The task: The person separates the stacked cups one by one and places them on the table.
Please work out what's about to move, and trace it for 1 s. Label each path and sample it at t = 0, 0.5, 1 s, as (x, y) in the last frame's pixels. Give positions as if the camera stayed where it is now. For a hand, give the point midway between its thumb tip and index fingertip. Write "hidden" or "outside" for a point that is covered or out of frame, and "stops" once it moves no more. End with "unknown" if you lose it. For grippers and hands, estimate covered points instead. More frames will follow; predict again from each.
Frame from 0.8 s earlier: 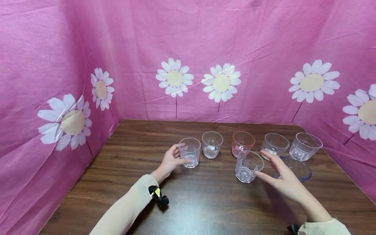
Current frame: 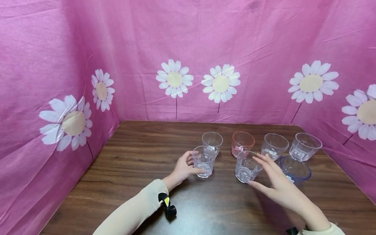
clear plastic cup: (204, 161) (213, 164) (217, 165)
left hand: (205, 164) (214, 167) (217, 168)
right hand: (256, 173) (249, 177) (244, 180)

